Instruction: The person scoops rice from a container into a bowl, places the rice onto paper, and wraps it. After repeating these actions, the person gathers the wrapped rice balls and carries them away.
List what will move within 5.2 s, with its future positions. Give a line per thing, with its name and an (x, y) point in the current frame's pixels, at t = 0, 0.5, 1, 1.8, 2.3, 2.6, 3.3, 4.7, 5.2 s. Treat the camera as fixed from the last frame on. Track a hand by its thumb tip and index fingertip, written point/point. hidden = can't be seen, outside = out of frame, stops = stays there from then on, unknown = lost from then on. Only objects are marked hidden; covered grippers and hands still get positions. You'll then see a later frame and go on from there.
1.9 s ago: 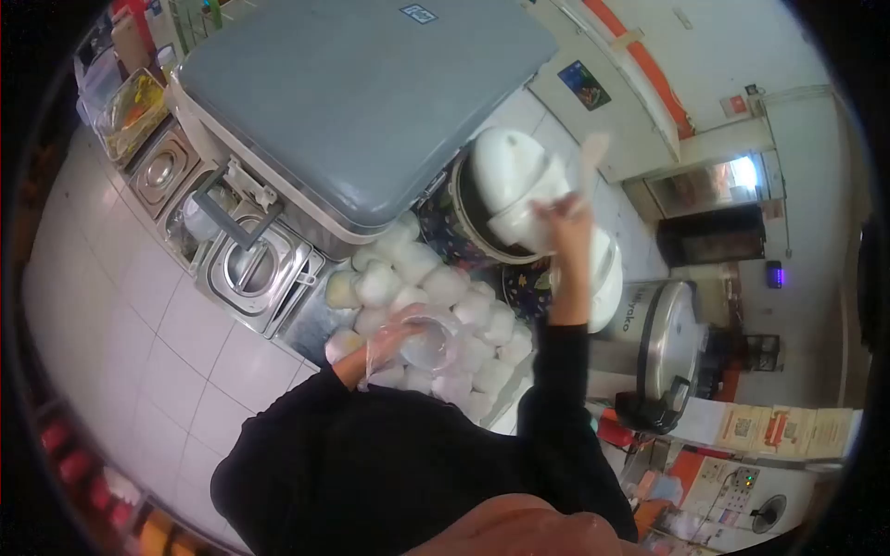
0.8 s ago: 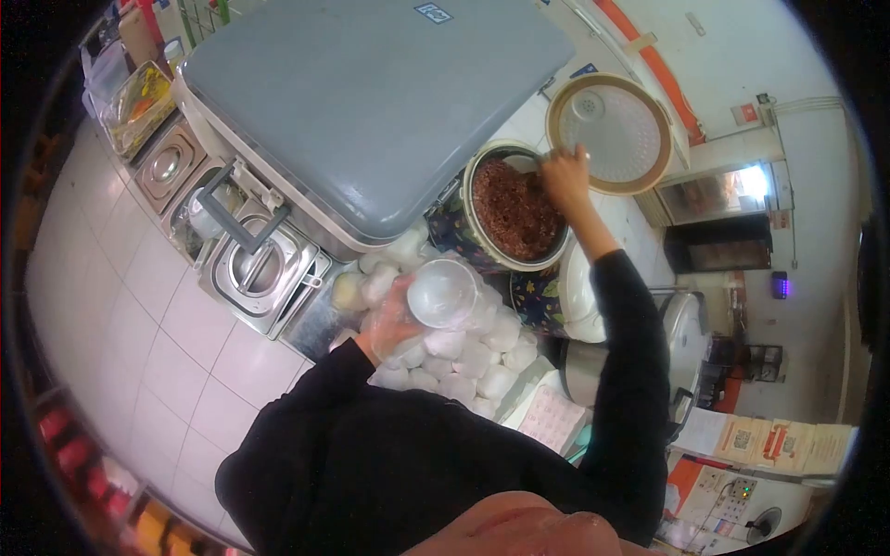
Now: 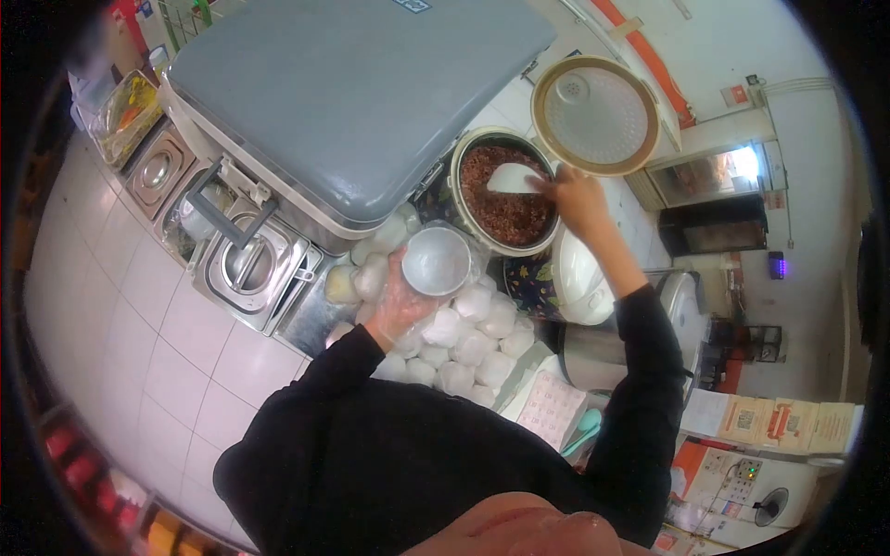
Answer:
small white plastic bowl: (435, 261) (431, 285) (477, 212) (512, 202) (518, 186) (519, 166) (527, 170) (509, 176) (505, 195)
white rice paddle: (517, 179) (473, 189) (519, 186) (504, 220) (539, 188) (565, 164) (521, 156) (500, 171) (501, 182)
molded red rice portion: hidden hidden hidden hidden hidden (525, 157) (524, 171) (498, 178) (494, 202)
left hand: (400, 241)/(442, 238) (403, 267)/(435, 260) (472, 215)/(456, 181) (528, 210)/(512, 194) (534, 184)/(530, 162) (521, 123)/(527, 141) (525, 130)/(529, 140) (467, 146)/(494, 144) (454, 146)/(511, 158)
right hand: (558, 189)/(532, 180) (488, 183)/(493, 186) (552, 210)/(535, 193) (529, 215)/(529, 228) (518, 219)/(520, 205) (583, 209)/(582, 207) (541, 195)/(535, 208) (523, 219)/(518, 232) (536, 232)/(542, 246)

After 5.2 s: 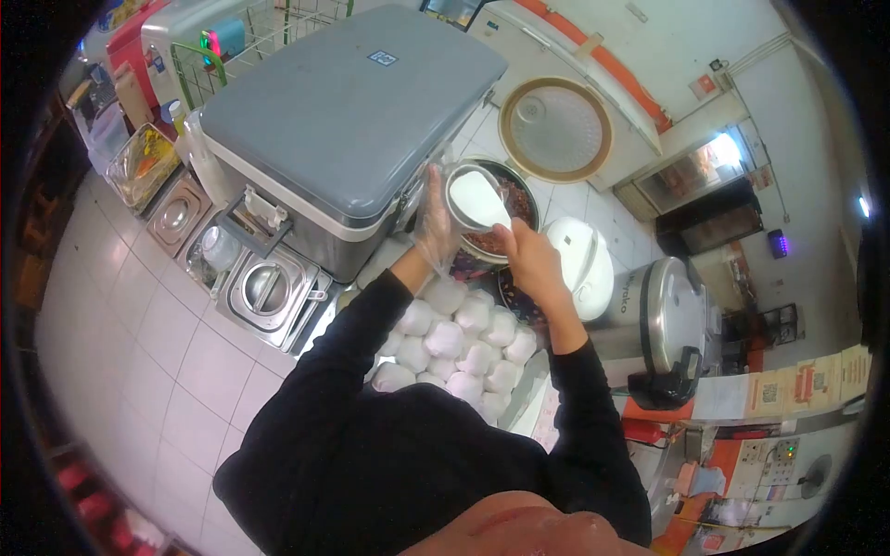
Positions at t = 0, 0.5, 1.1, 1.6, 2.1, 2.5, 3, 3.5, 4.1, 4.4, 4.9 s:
small white plastic bowl: (471, 196) (468, 269) (518, 381) (565, 422) (555, 426) (571, 422) (546, 383) stops
white rice paddle: (481, 202) (499, 221) (507, 223) stops
printed paper rice wrapper: (555, 402) (555, 402) (565, 424) (565, 427) (566, 424) (571, 429) (568, 429) (585, 435) (568, 447) (569, 447) (584, 441)
molded red rice portion: (464, 204) (470, 275) (537, 389) (583, 427) (581, 429) (580, 431) (579, 432) (579, 432) hidden hidden hidden
left hand: (427, 165)/(475, 170) (421, 242)/(489, 245) (517, 362)/(555, 375) (588, 417)/(584, 412) (567, 446)/(578, 422) (581, 438)/(585, 411) (566, 388)/(569, 372) (582, 416)/(596, 407) (573, 449)/(572, 442) (572, 456)/(582, 442) (565, 446)/(563, 442)
right hand: (504, 225)/(515, 240) (549, 242)/(545, 247) (567, 435)/(583, 425) (585, 440)/(585, 438) (582, 442)/(580, 441) (601, 426)/(599, 424) (591, 404)/(594, 399) (594, 414)/(600, 405) (587, 436)/(600, 420) (578, 450)/(601, 438) (603, 446)/(619, 428)

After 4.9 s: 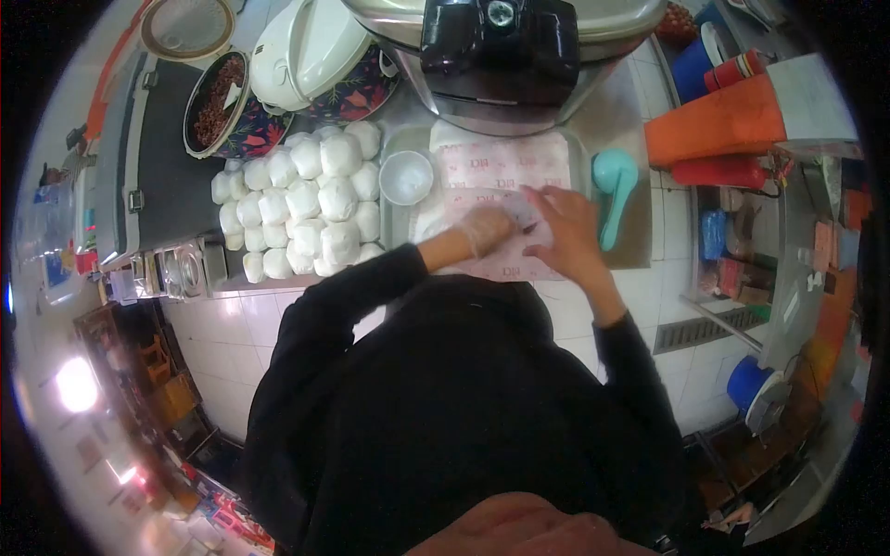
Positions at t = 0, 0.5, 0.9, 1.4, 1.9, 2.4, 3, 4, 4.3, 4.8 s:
small white plastic bowl: (406, 178) (406, 178) (406, 178) (406, 178) (406, 178) (406, 178) (418, 172) (201, 250) (196, 208) (205, 177)
white rice paddle: (232, 95) (232, 95) (232, 95) (232, 95) (232, 95) (232, 95) hidden (221, 102) (189, 93) (202, 112)
printed paper rice wrapper: (520, 222) (516, 218) (513, 215) (513, 209) (518, 197) (509, 198) (417, 237) (391, 236) stops
left hand: (508, 238)/(512, 232) (512, 207)/(517, 197) (476, 228)/(486, 214) (487, 205)/(486, 204) (494, 207)/(499, 189) (505, 222)/(500, 177) (398, 166)/(392, 151) (171, 261)/(185, 234) (169, 222)/(187, 193) (177, 188)/(197, 164)
right hand: (548, 224)/(537, 182) (533, 237)/(524, 208) (553, 225)/(544, 205) (539, 210)/(536, 201) (505, 201)/(518, 179) (488, 199)/(511, 179) (401, 247)/(415, 224) (234, 89)/(234, 81) (192, 81)/(201, 74) (211, 109)/(218, 103)

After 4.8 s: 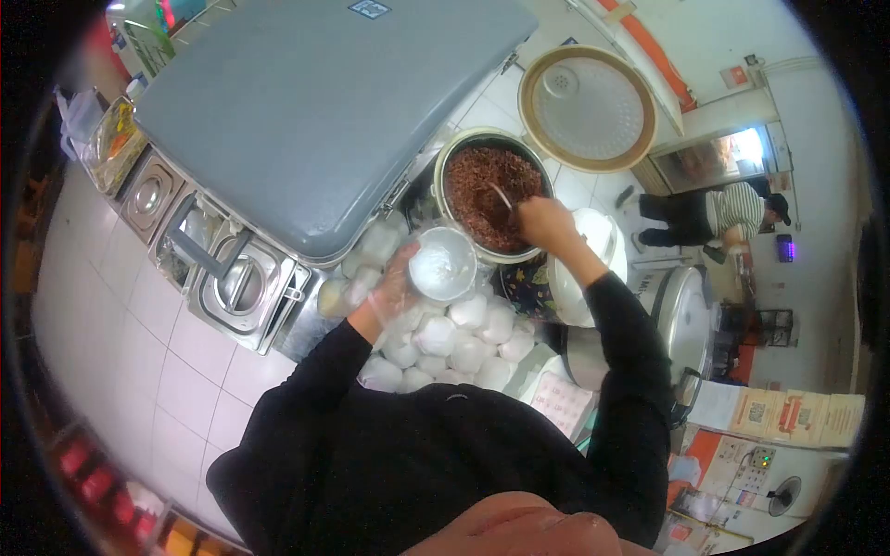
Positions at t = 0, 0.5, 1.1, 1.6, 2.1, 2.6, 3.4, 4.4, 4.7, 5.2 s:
small white plastic bowl: (442, 263) (459, 256) (494, 194) (485, 201) (498, 164) (514, 176) (512, 181) (499, 232) (501, 315) (529, 422)
white rice paddle: (503, 199) (495, 177) (527, 230) (498, 217) (507, 167) (510, 164) (510, 168) (573, 173) (493, 219) (493, 219)
molded red rice portion: hidden hidden hidden hidden hidden hidden (526, 206) (534, 285) (540, 383) (556, 444)
left hand: (418, 239)/(442, 233) (439, 240)/(452, 225) (509, 217)/(493, 192) (511, 210)/(488, 191) (513, 124)/(516, 144) (521, 137)/(528, 146) (492, 159)/(507, 155) (458, 209)/(515, 205) (457, 303)/(539, 308) (526, 414)/(550, 416)
right hand: (523, 224)/(528, 224) (516, 201)/(516, 201) (535, 224)/(544, 239) (501, 222)/(504, 231) (527, 228)/(532, 217) (544, 205)/(532, 213) (531, 216)/(526, 224) (599, 229)/(587, 228) (581, 310)/(586, 285) (542, 446)/(552, 437)

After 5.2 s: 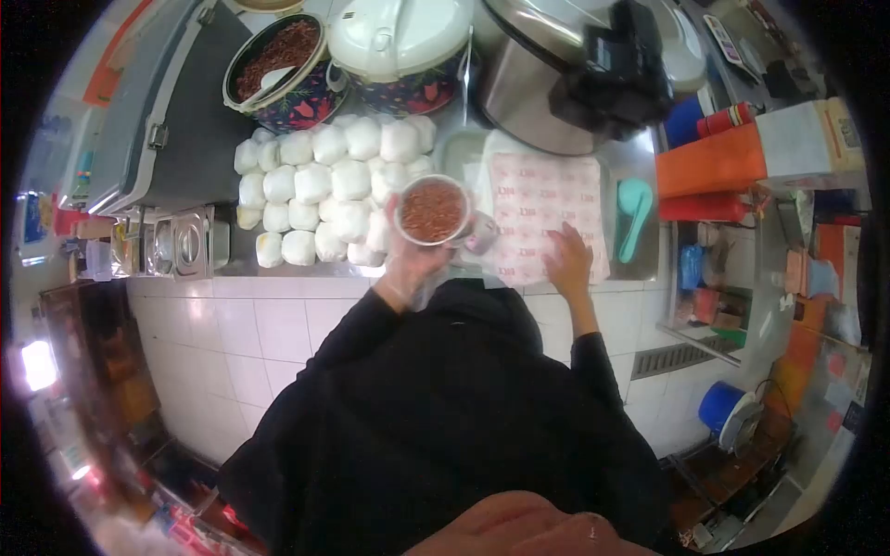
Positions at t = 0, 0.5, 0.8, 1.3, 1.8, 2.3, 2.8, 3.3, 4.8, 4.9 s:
small white plastic bowl: (432, 210) (544, 214) (553, 210) (460, 155) stops
printed paper rice wrapper: (545, 215) (570, 231) (573, 231) (558, 222) (562, 226) (565, 229) (564, 230) (569, 244) (554, 225) (556, 222)
molded red rice portion: (432, 210) (495, 219) (530, 225) (581, 236) (581, 236) (581, 236) (581, 236) (581, 236) hidden hidden
left hand: (386, 195)/(441, 185) (564, 242)/(572, 210) (572, 229)/(566, 197) (470, 147)/(442, 136) (492, 161)/(454, 139) (499, 169)/(467, 147) (526, 175)/(518, 155) (553, 222)/(549, 213) (522, 233)/(530, 215) (519, 230)/(530, 214)
right hand: (548, 256)/(554, 236) (614, 243)/(618, 235) (625, 225)/(624, 219) (578, 171)/(576, 161) (561, 189)/(565, 168) (559, 191)/(552, 175) (582, 185)/(589, 175) (591, 210)/(594, 191) (576, 240)/(573, 218) (585, 233)/(579, 214)

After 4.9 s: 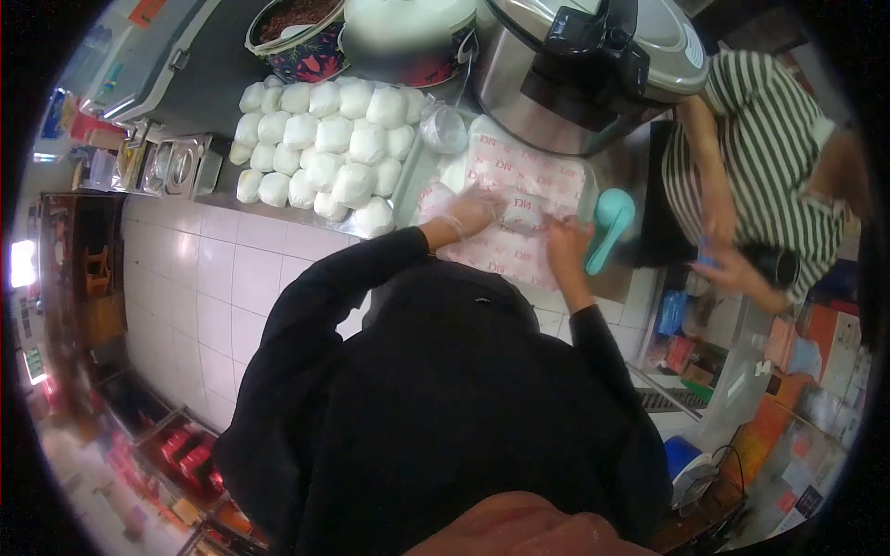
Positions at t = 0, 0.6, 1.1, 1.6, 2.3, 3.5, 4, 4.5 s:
small white plastic bowl: (444, 131) (444, 131) (444, 131) (444, 131) (438, 127) (214, 112) (251, 87) (209, 110)
white rice paddle: (295, 31) (295, 31) (295, 31) (295, 31) (295, 31) (301, 12) (277, 3) outside
printed paper rice wrapper: (520, 211) (522, 208) (526, 212) (511, 182) (466, 158) (415, 150) stops
left hand: (485, 216)/(500, 203) (503, 202)/(503, 197) (510, 209)/(508, 203) (492, 198)/(498, 169) (437, 121)/(423, 118) (187, 123)/(214, 98) (221, 93)/(251, 79) (180, 112)/(214, 90)
right hand: (552, 232)/(550, 212) (544, 214)/(549, 207) (528, 194)/(526, 194) (512, 179)/(509, 162) (481, 129)/(475, 138) (299, 5)/(305, 4) (273, 10)/(279, 9) outside

